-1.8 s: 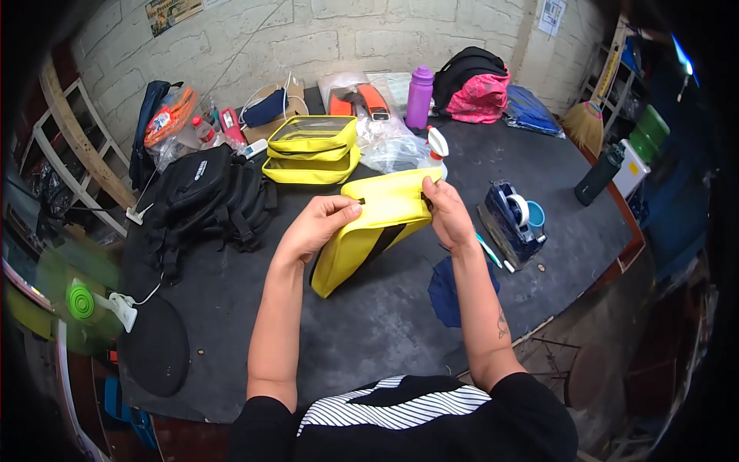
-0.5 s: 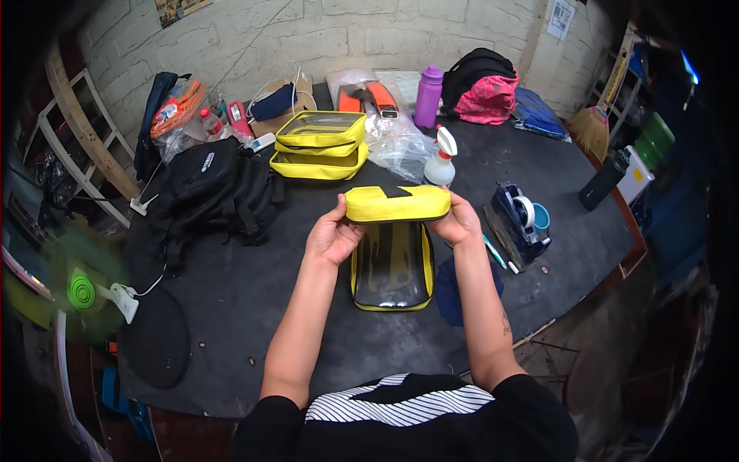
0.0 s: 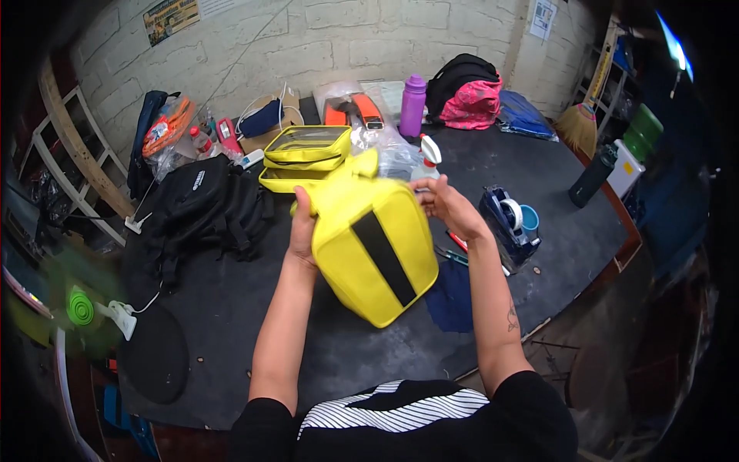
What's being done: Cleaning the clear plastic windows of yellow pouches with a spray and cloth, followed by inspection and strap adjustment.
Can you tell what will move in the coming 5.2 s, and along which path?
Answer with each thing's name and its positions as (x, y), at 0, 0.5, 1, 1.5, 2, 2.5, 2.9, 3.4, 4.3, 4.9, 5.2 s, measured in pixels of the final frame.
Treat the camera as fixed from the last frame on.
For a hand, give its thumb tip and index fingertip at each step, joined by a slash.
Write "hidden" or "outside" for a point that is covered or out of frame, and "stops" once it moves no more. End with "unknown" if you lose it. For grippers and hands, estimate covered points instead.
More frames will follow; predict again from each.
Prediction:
yellow pouch with clear window: (372, 243) (364, 220) (369, 254) (374, 237) (375, 259) (377, 223) (381, 223) (374, 260) (344, 244) (334, 236) (332, 238)
left hand: (293, 188)/(351, 182) (388, 249)/(391, 227) (326, 257)/(320, 251) (346, 275)/(341, 265) (362, 224)/(357, 218) (361, 237)/(345, 210) (345, 256)/(338, 230) (338, 269)/(343, 253) (216, 285)/(224, 260) (262, 246)/(278, 224) (260, 253)/(268, 228)
right hand: (436, 179)/(407, 191) (405, 181)/(405, 178) (348, 272)/(348, 262) (388, 197)/(395, 182) (387, 187)/(393, 172) (359, 217)/(369, 203) (369, 228)/(382, 214) (399, 185)/(408, 179) (465, 204)/(437, 197) (391, 192)/(377, 180) (386, 191)/(376, 180)

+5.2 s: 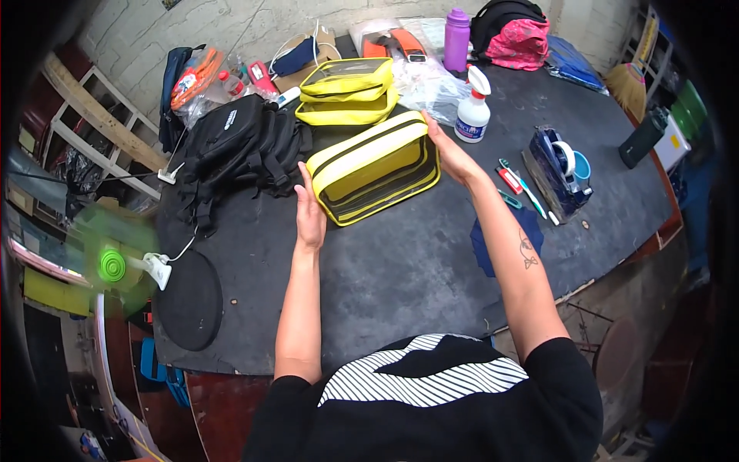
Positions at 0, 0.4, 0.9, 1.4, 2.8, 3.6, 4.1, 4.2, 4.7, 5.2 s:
yellow pouch with clear window: (373, 169) (375, 168) (377, 172) (377, 170) (380, 162) (379, 180) (259, 253) (250, 272) (328, 234) (322, 233)
left hand: (295, 186)/(305, 161) (340, 199)/(306, 156) (327, 162)/(332, 158) (351, 200)/(307, 159) (324, 206)/(305, 172) (308, 196)/(343, 211) (211, 302)/(210, 283) (206, 316)/(211, 299) (263, 277)/(284, 264) (266, 279)/(289, 264)
right hand: (432, 120)/(421, 111) (434, 128)/(427, 108) (419, 160)/(417, 154) (451, 136)/(431, 117) (463, 148)/(457, 129) (443, 122)/(442, 160) (362, 137)/(358, 129) (358, 115)/(361, 105) (368, 95)/(367, 71) (377, 100)/(372, 88)

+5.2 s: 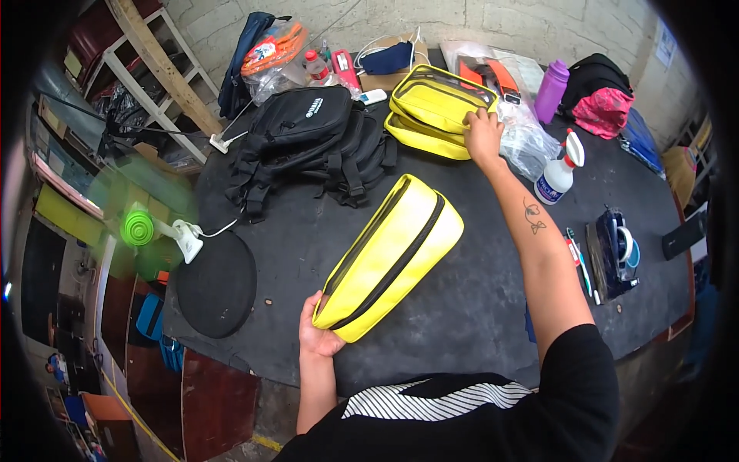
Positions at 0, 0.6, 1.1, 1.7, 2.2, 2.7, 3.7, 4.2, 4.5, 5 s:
yellow pouch with clear window: (388, 259) (284, 260) (287, 268) stops
yellow pouch with clear window: (445, 99) (486, 209) (482, 237) (500, 247) (487, 257) (472, 265) (473, 281) stops
left hand: (316, 293)/(347, 283) (243, 300)/(246, 285) (422, 265)/(425, 244) (448, 309)/(448, 281) (458, 259)/(470, 239) (466, 248)/(470, 225) (455, 269)/(449, 248) (468, 280)/(471, 274) (474, 288)/(476, 283) (490, 287)/(486, 284)
right hand: (468, 132)/(467, 118) (524, 260)/(527, 256) (516, 279)/(523, 265) (555, 254)/(547, 253) (530, 230)/(525, 231) (503, 241)/(515, 244) (495, 286)/(503, 262) (490, 286)/(504, 273) (491, 281)/(502, 273) (492, 288)/(508, 276)

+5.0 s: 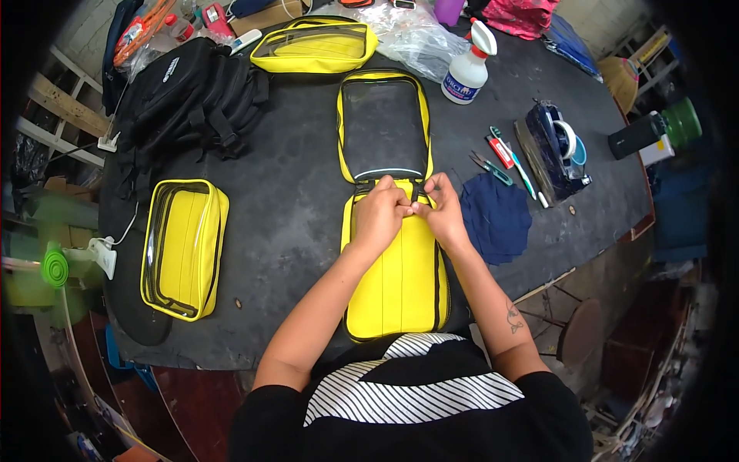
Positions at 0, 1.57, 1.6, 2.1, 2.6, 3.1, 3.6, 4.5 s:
green thread snips: (492, 169) (496, 174) (487, 172) (433, 216) (431, 216) (427, 216) (418, 219) (396, 217)
left hand: (408, 208)/(402, 205) (408, 206)/(411, 202) (407, 206)/(410, 203) (404, 204)/(408, 200) (400, 196)/(401, 196) (381, 199)/(384, 199) (374, 194)/(378, 195) (370, 192)/(372, 192)
right hand: (411, 208)/(426, 191) (505, 168)/(509, 170) (499, 172)/(503, 172) (429, 219)/(440, 215) (428, 219)/(438, 217) (422, 218)/(431, 214) (410, 218)/(421, 216) (389, 217)/(400, 215)

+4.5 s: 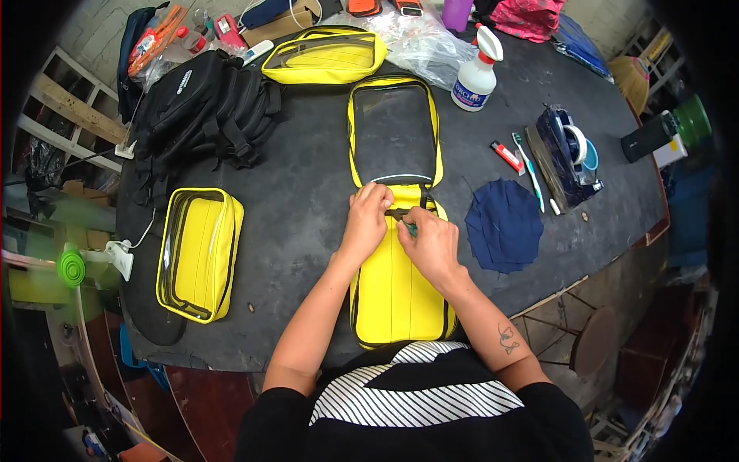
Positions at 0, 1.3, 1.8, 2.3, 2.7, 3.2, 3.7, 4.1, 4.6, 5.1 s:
green thread snips: (408, 225) (408, 222) (407, 222) (404, 219) (407, 220) (407, 218) (404, 215) (400, 217) (398, 218) (392, 216)
left hand: (382, 200)/(385, 201) (387, 209)/(386, 203) (376, 196)/(378, 195) (378, 194)/(380, 194) (383, 207)/(383, 202) (375, 205)/(382, 198) (373, 204)/(380, 198) (371, 200)/(377, 197) stops
right hand: (401, 226)/(411, 224) (406, 224)/(415, 224) (402, 223)/(411, 221) (399, 220)/(408, 218) (405, 222)/(414, 221) (402, 218)/(411, 215) (399, 216)/(408, 213) (394, 217)/(403, 215) (389, 218)/(400, 219) (383, 216)/(392, 216)

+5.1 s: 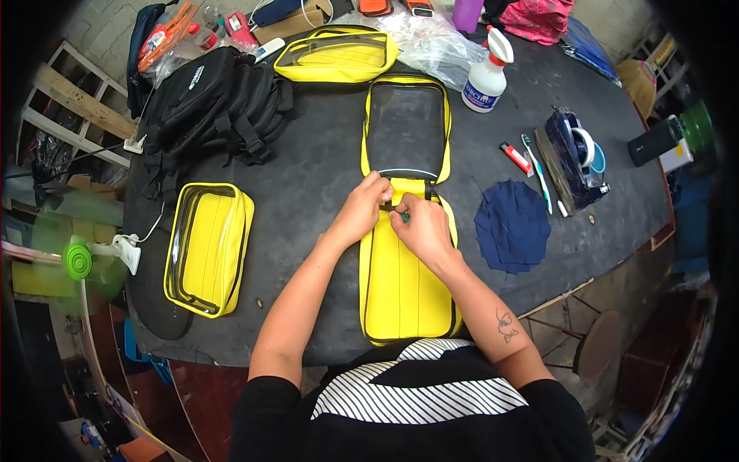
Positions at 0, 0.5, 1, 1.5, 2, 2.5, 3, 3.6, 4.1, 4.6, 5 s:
yellow pouch with clear window: (409, 204) (408, 205) (408, 204) (409, 199) (410, 196) (405, 194) (405, 195) (403, 194) stops
green thread snips: (402, 215) (486, 196) (439, 184) (438, 183) (432, 169) (433, 168) (433, 168) (434, 167) (435, 168) (406, 157) (400, 153)
left hand: (380, 196)/(384, 195) (209, 359)/(197, 358) (374, 229)/(376, 215) (384, 184)/(382, 177) (386, 184)/(383, 178) (386, 191)/(388, 187) (385, 190)/(387, 184) (380, 186)/(383, 182) (369, 203)/(371, 183) (376, 204)/(378, 176) (379, 189)/(384, 169)
right hand: (393, 215)/(403, 214) (464, 205)/(483, 190) (428, 200)/(444, 184) (426, 193)/(442, 178) (427, 196)/(438, 178) (425, 196)/(437, 174) (425, 193)/(443, 178) (423, 193)/(442, 178) (425, 194)/(439, 175) (401, 176)/(419, 151) (398, 178)/(409, 150)

